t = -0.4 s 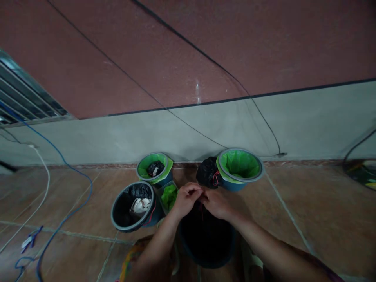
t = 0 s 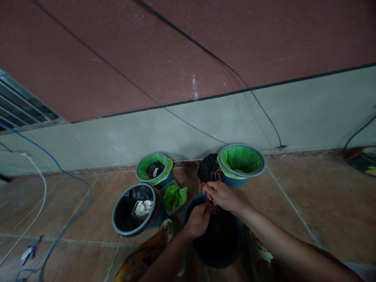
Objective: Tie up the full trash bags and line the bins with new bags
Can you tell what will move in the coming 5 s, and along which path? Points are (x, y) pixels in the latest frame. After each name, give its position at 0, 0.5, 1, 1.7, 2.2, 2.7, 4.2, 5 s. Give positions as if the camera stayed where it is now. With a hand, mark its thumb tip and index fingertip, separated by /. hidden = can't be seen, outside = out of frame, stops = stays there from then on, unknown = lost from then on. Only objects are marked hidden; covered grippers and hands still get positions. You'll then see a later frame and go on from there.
left hand: (212, 209)/(217, 215) (207, 207)/(209, 212) (220, 217)/(223, 226) (210, 213)/(216, 212) (208, 208)/(213, 207) (202, 204)/(207, 210) (207, 207)/(207, 208) (204, 204)/(208, 203)
right hand: (203, 186)/(204, 196) (206, 216)/(208, 219) (206, 187)/(203, 183) (223, 217)/(219, 217) (213, 212)/(205, 210) (217, 201)/(217, 206) (212, 205)/(213, 214) (211, 204)/(208, 209)

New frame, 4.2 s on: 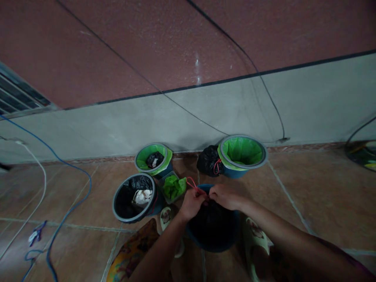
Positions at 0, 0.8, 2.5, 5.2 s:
black trash bag with red drawstring: (213, 219) (214, 220) (210, 215) (164, 167)
left hand: (207, 197)/(207, 198) (204, 194)/(208, 193) (205, 217)/(204, 195) (182, 186)/(181, 179)
right hand: (212, 195)/(212, 203) (211, 194)/(207, 198) (219, 207)/(214, 198) (153, 201)/(155, 202)

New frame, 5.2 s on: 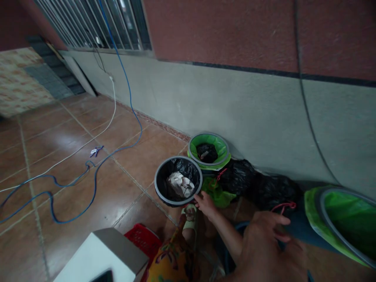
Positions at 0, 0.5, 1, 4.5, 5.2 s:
green plastic bin liner: (216, 192) (218, 191) (220, 191) (300, 253) (255, 248)
right hand: (194, 195)/(194, 196) (223, 199)/(222, 194) (241, 189)/(241, 189) outside outside/(369, 271)

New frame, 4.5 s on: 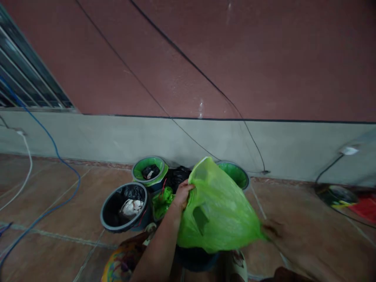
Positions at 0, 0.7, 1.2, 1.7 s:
green plastic bin liner: (216, 210) (200, 234) (208, 244) (208, 259)
left hand: (196, 187)/(195, 183) (198, 221)/(197, 226) (169, 249)/(172, 236) (153, 230)/(152, 234)
right hand: (262, 225)/(261, 231) (199, 199)/(200, 193) (241, 201)/(241, 199) unknown

